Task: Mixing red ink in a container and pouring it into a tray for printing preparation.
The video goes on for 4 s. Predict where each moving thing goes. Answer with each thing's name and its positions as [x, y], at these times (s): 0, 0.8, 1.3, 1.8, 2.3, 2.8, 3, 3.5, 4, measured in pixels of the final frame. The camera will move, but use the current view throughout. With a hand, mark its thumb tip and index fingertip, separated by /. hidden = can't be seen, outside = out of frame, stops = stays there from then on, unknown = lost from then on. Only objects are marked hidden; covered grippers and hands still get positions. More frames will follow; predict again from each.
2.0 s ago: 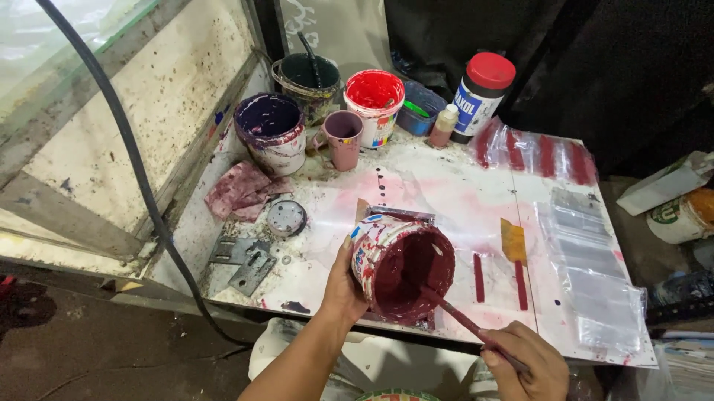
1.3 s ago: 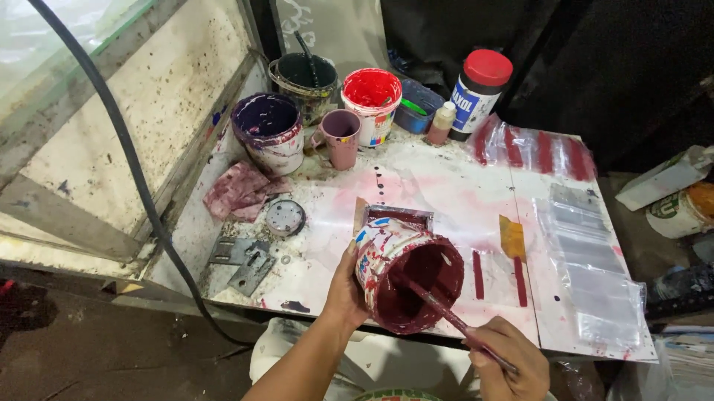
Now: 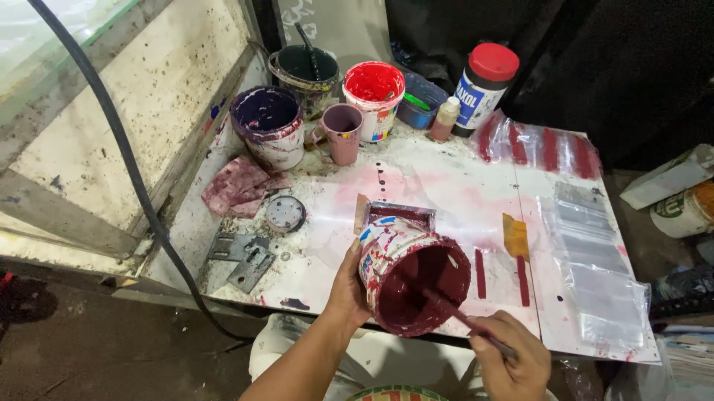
white tub of dark red ink: [414, 276] [422, 257] [423, 258] [427, 259] [427, 258] [437, 205] [448, 166] [439, 168] [435, 161]
ink-coated stirring stick: [460, 316] [461, 297] [471, 285] [496, 289] [476, 283] [473, 233] [486, 190] [471, 173] [465, 160]
left hand: [360, 240]/[387, 241] [366, 221]/[395, 224] [368, 225]/[393, 223] [371, 226]/[395, 223] [372, 225]/[399, 225] [378, 178]/[411, 180] [392, 147]/[394, 154] [399, 160]/[400, 173] [384, 173]/[379, 174]
right hand: [474, 334]/[472, 321] [454, 295]/[478, 260] [508, 311]/[500, 299] [538, 319]/[532, 302] [501, 310]/[495, 291] [443, 251]/[441, 234] [453, 218]/[480, 240] [445, 206]/[452, 190] [453, 202]/[471, 182]

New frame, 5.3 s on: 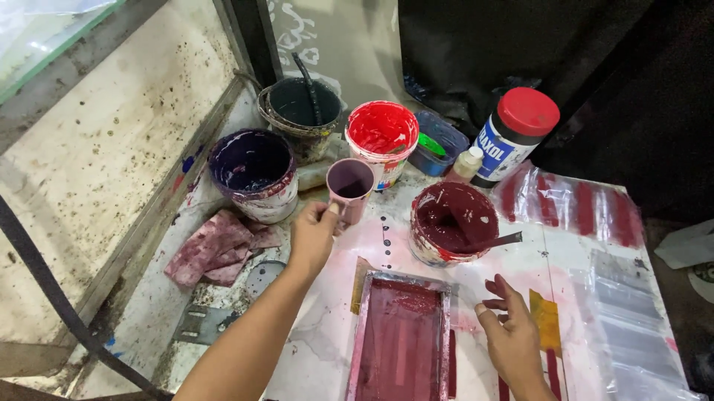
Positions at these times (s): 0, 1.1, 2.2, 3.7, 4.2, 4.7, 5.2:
pink mug: [349, 189] [396, 196] [406, 192] stops
left hand: [336, 209]/[336, 213] [383, 225]/[378, 229] [394, 223]/[381, 236] stops
right hand: [482, 307]/[497, 275] [470, 349]/[484, 313] stops

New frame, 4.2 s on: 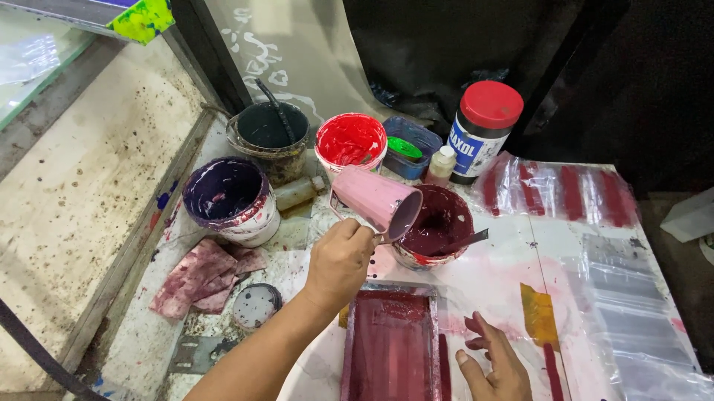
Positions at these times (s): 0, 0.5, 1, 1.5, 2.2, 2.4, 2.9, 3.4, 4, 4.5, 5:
white tub of dark red ink: [432, 227] [432, 227] [432, 227] [432, 227] [432, 227] [432, 227] [436, 228] [443, 270] [420, 338] [423, 350] [427, 367]
ink-coated stirring stick: [463, 242] [463, 242] [463, 242] [463, 242] [463, 242] [463, 242] [473, 250] [483, 321] outside outside outside
pink mug: [377, 202] [377, 202] [374, 203] [338, 216] [316, 199] stops
left hand: [372, 237]/[361, 246] [371, 238]/[359, 246] [372, 236]/[359, 247] [325, 244]/[330, 246] [304, 218]/[311, 216] [297, 236]/[296, 237] [386, 241]/[394, 229] [385, 267]/[392, 249] [341, 305]/[400, 284] [349, 311]/[392, 293] [358, 326]/[401, 306]
right hand: [462, 354]/[476, 311] [462, 354]/[476, 312] [463, 355]/[477, 312] [477, 326]/[493, 288] [467, 292]/[476, 261] [471, 288]/[483, 257] [462, 256]/[459, 232] [479, 290]/[473, 264] outside/[499, 376] outside outside

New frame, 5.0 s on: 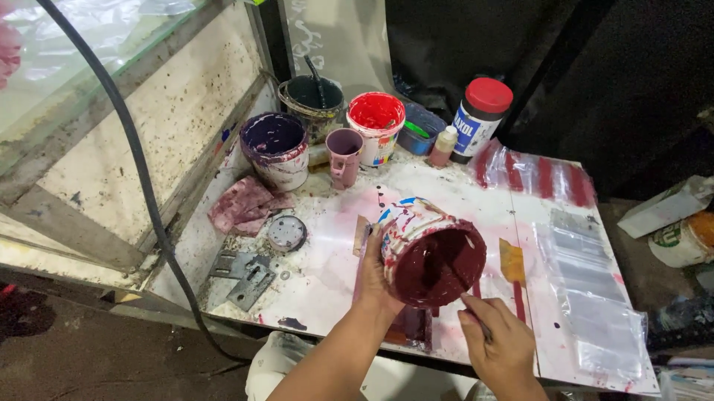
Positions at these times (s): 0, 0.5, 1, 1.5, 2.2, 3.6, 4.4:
ink-coated stirring stick: [466, 296] [466, 298] [453, 306] [463, 300] [451, 306] [459, 308] [455, 303]
left hand: [382, 225]/[411, 225] [383, 227]/[402, 227] [383, 231]/[407, 231] [382, 232]/[407, 232] [381, 233]/[406, 232] [380, 233]/[402, 232] [378, 234]/[402, 237]
right hand: [464, 315]/[465, 297] [474, 309]/[467, 291] [464, 314]/[452, 303] [466, 311]/[459, 298] [462, 318]/[452, 305] [472, 321]/[462, 308] [459, 319]/[452, 308]

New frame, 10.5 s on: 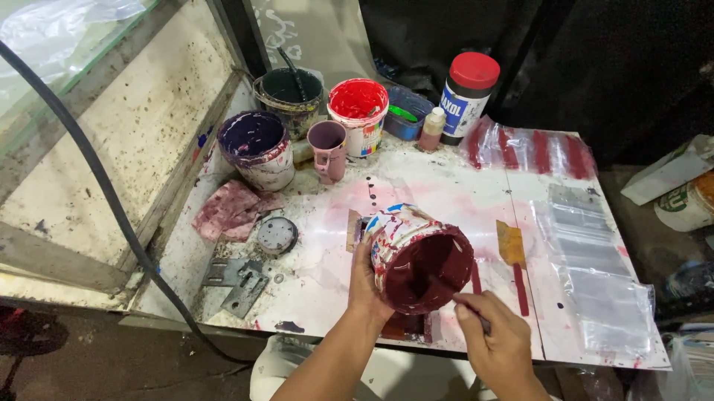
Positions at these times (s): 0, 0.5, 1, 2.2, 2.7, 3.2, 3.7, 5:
ink-coated stirring stick: [456, 299] [466, 291] [458, 302] [453, 302] [474, 292] [457, 307] [473, 296] [466, 320]
left hand: [370, 232]/[395, 227] [370, 230]/[397, 228] [370, 230]/[393, 229] [375, 232]/[396, 230] [376, 229]/[408, 228] [379, 230]/[406, 231] [380, 231]/[409, 230] [375, 229]/[401, 231]
right hand: [462, 309]/[453, 298] [472, 307]/[469, 289] [478, 311]/[463, 301] [460, 315]/[453, 302] [484, 320]/[481, 302] [466, 317]/[457, 306] [477, 309]/[471, 295] [482, 328]/[471, 323]

